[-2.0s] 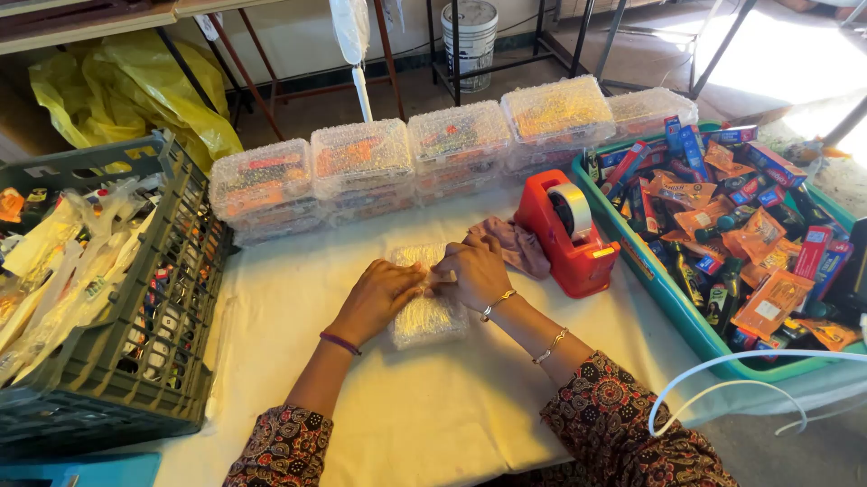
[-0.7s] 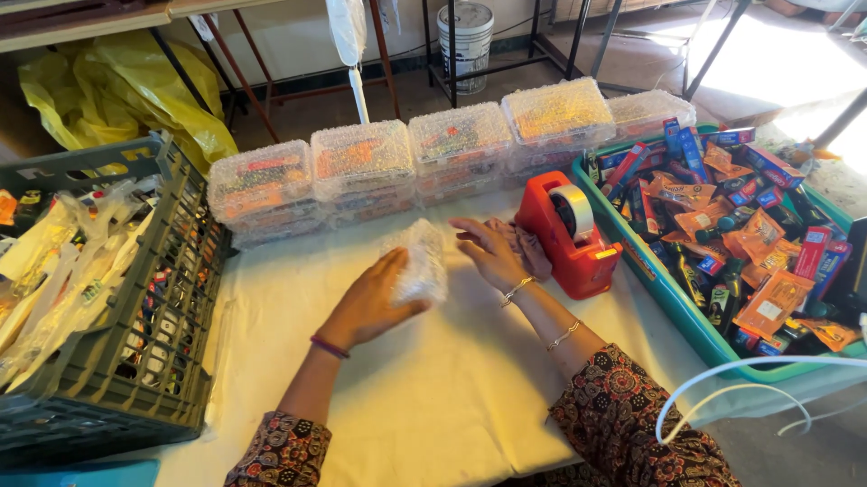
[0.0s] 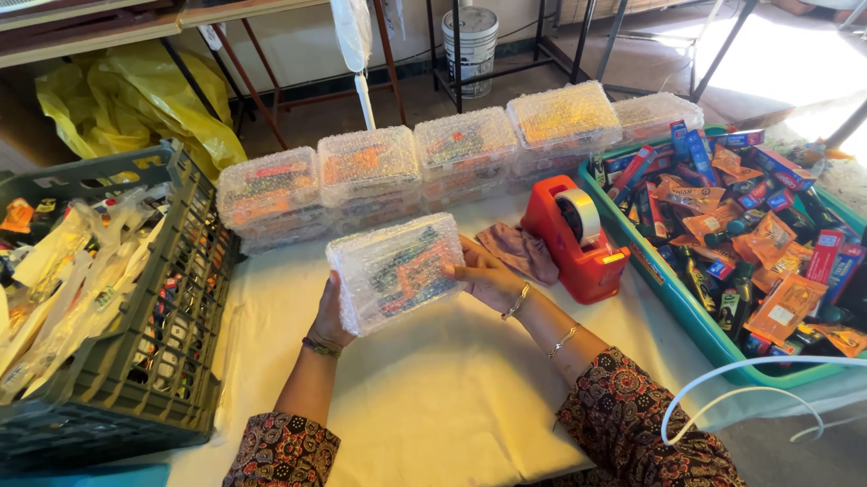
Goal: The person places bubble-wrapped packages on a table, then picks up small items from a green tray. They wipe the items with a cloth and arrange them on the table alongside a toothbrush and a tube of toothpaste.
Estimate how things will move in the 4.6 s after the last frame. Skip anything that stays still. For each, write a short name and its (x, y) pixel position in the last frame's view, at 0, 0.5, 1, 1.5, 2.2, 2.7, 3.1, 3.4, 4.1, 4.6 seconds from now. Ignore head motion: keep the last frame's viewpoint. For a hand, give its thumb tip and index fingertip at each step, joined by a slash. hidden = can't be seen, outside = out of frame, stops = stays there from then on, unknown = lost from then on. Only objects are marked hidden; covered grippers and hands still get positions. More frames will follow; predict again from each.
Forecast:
bubble-wrapped clear plastic box: (400, 272) (408, 251) (406, 259) (360, 265) (290, 268) (283, 267) (269, 270) stops
pink wiping cloth: (519, 250) (519, 250) (519, 250) (519, 250) (519, 250) (519, 250) (519, 250) (519, 250) (451, 296) (454, 290)
left hand: (332, 271)/(369, 250) (368, 255)/(371, 255) (356, 253)/(372, 262) (310, 258)/(315, 259) (302, 295)/(273, 261) (288, 295)/(258, 270) (276, 281)/(246, 261) (395, 327)/(380, 287) (111, 254)/(84, 247) (585, 252)/(587, 236)
right hand: (449, 270)/(435, 236) (446, 261)/(444, 238) (445, 266)/(438, 255) (396, 268)/(390, 249) (311, 257)/(340, 256) (321, 260)/(338, 235) (378, 329)/(367, 283) (428, 311)/(426, 302) (449, 311)/(443, 299) (448, 315)/(434, 290)

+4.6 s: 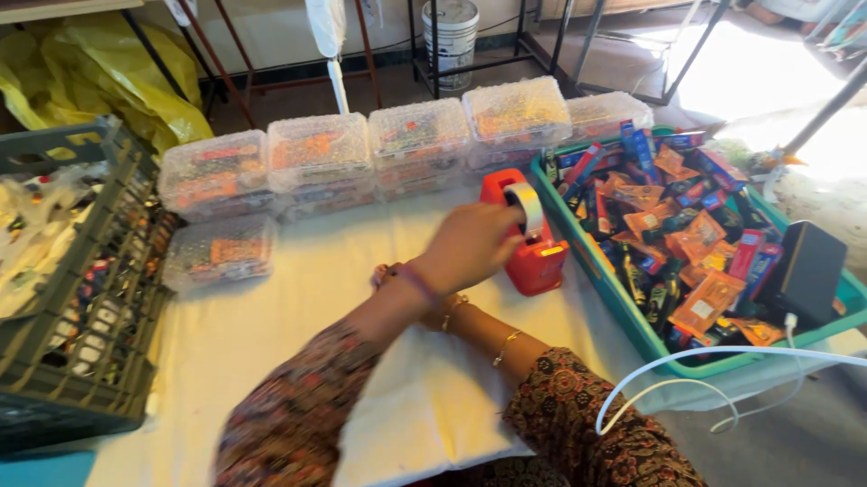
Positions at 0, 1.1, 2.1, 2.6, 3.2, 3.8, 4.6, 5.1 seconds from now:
pink wiping cloth: (382, 277) (403, 270) (400, 277) (391, 276) (433, 290) (415, 287) (428, 323) (437, 349)
small red toothpaste box: hidden hidden (439, 183) (368, 250) stops
small dark green bottle: hidden hidden (435, 238) (341, 295) stops
small orange soap packet: hidden hidden hidden hidden hidden hidden (603, 160) (401, 264)
left hand: (518, 243)/(521, 226) (597, 214)/(588, 205) (419, 235)/(418, 225) (347, 240)/(344, 244) (429, 298)/(429, 266) (432, 285)/(421, 280) (465, 300)/(467, 283) (476, 327)/(471, 313)
right hand: (394, 305)/(380, 279) (386, 306)/(375, 286) (392, 289)/(385, 281) (394, 295)/(397, 268) (438, 247)/(441, 230) (478, 208)/(477, 204) (627, 168)/(637, 165) (424, 249)/(421, 242)

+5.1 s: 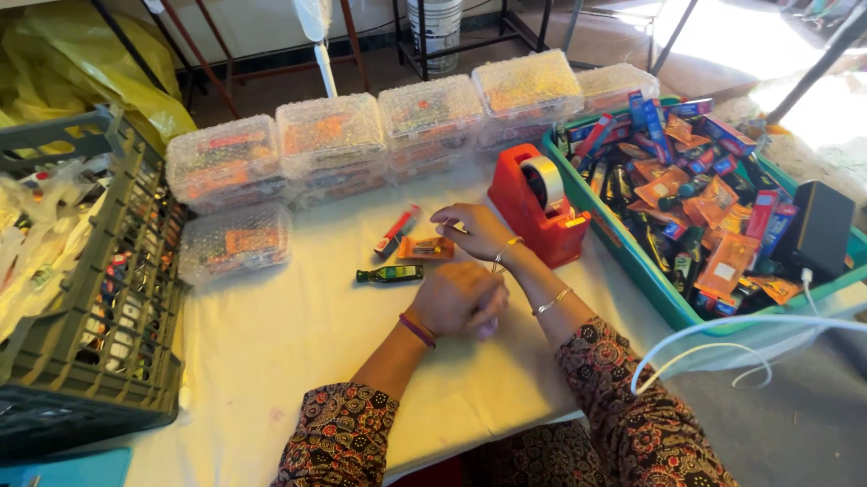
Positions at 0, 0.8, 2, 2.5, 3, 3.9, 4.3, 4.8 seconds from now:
pink wiping cloth: (486, 322) (413, 292) (411, 261) (398, 275) (396, 280) (411, 255) (437, 234) (426, 248)
white toothbrush in clear wrapper: hidden hidden (303, 193) (345, 232) (345, 233) (355, 229) (440, 251) (424, 264)
left hand: (499, 306)/(493, 293) (18, 203)/outside (294, 178)/(301, 154) (339, 229)/(340, 221) (337, 223)/(345, 219) (364, 233)/(375, 231) (447, 270)/(449, 270) (431, 267)/(438, 268)
right hand: (439, 232)/(434, 225) (412, 296)/(403, 293) (419, 250)/(399, 244) (391, 276)/(381, 259) (397, 280)/(387, 262) (415, 268)/(403, 243) (439, 220)/(439, 223) (425, 249)/(430, 233)

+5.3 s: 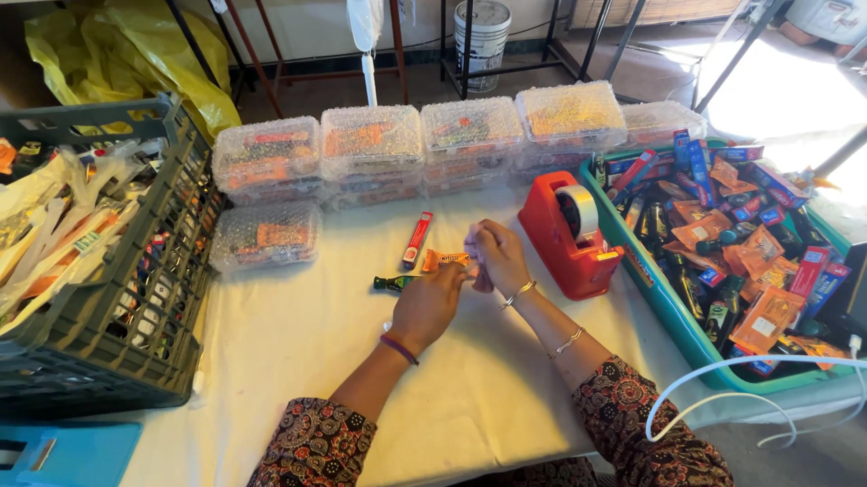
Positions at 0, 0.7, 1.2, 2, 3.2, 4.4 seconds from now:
pink wiping cloth: (477, 257) (503, 237) (461, 243) (479, 232) (445, 259) (432, 289)
white toothbrush in clear wrapper: (431, 287) (462, 257) (465, 241) (476, 245) (447, 245) (404, 275)
left hand: (463, 277)/(460, 273) (451, 269)/(440, 276) (451, 266)/(450, 287) (468, 282)/(474, 298) (463, 283)/(469, 298) (382, 244)/(389, 264)
right hand: (482, 221)/(474, 242) (506, 207)/(495, 221) (478, 227)/(467, 212) (488, 216)/(478, 210) (452, 241)/(440, 247) (420, 297)/(426, 291)

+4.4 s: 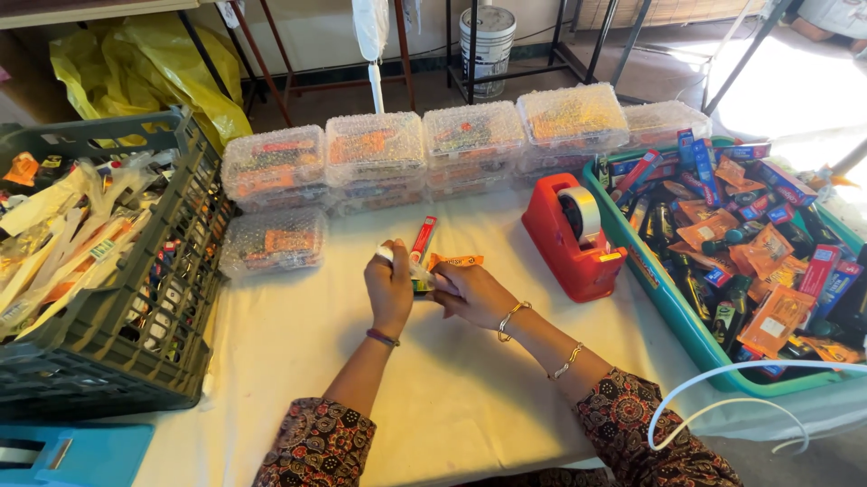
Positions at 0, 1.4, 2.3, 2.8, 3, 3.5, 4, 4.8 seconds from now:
pink wiping cloth: (444, 285) (504, 225) (504, 235) (479, 252) (516, 229) (442, 287) (442, 295) (487, 256)
white toothbrush in clear wrapper: (417, 272) (485, 260) (502, 248) (491, 217) (518, 232) (423, 270) (396, 267) (444, 260)
left hand: (396, 241)/(403, 261) (479, 276)/(478, 278) (489, 277)/(487, 295) (477, 274)/(475, 293) (499, 286)/(493, 307) (407, 244)/(427, 253) (356, 240)/(372, 239) (480, 288)/(481, 283)
right hand: (433, 294)/(439, 288) (494, 225)/(493, 216) (513, 211)/(497, 221) (489, 224)/(471, 242) (534, 197)/(515, 214) (431, 293)/(444, 297) (424, 297)/(445, 315) (467, 249)/(484, 263)

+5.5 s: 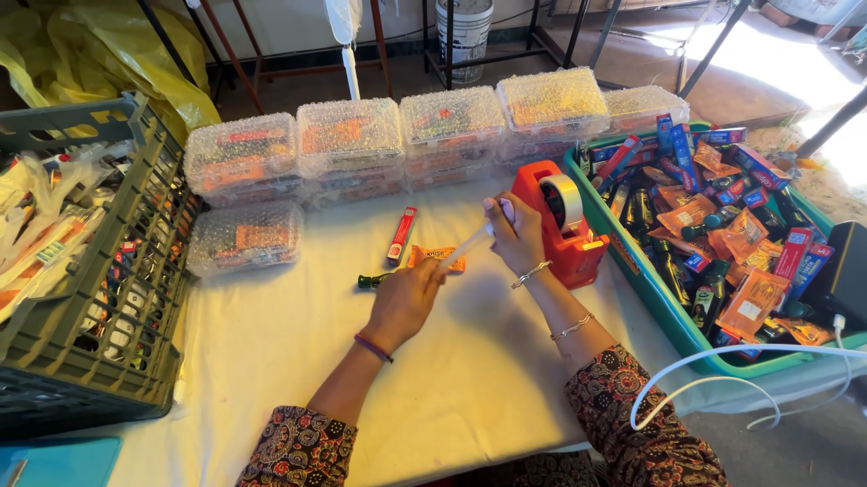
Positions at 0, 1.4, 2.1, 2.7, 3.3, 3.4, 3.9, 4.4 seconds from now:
pink wiping cloth: (499, 214) (428, 254) (447, 235) (446, 235) (449, 238) (449, 237) (463, 228) (430, 248)
small orange soap packet: (436, 258) (424, 237) (442, 261) (444, 260) (438, 260) (431, 249) (449, 258) (430, 243)
white toothbrush in clear wrapper: (462, 248) (356, 262) stops
left hand: (441, 270)/(440, 278) (430, 266)/(434, 242) (442, 273)/(448, 252) (446, 275)/(451, 251) (439, 271)/(434, 230) (439, 268)/(432, 227) (453, 274)/(450, 234) (437, 271)/(426, 228)
right hand: (487, 199)/(490, 217) (432, 266)/(427, 252) (445, 246)/(436, 232) (448, 244)/(435, 228) (442, 245)/(430, 231) (446, 241)/(436, 227) (457, 235)/(447, 219) (438, 261)/(425, 249)

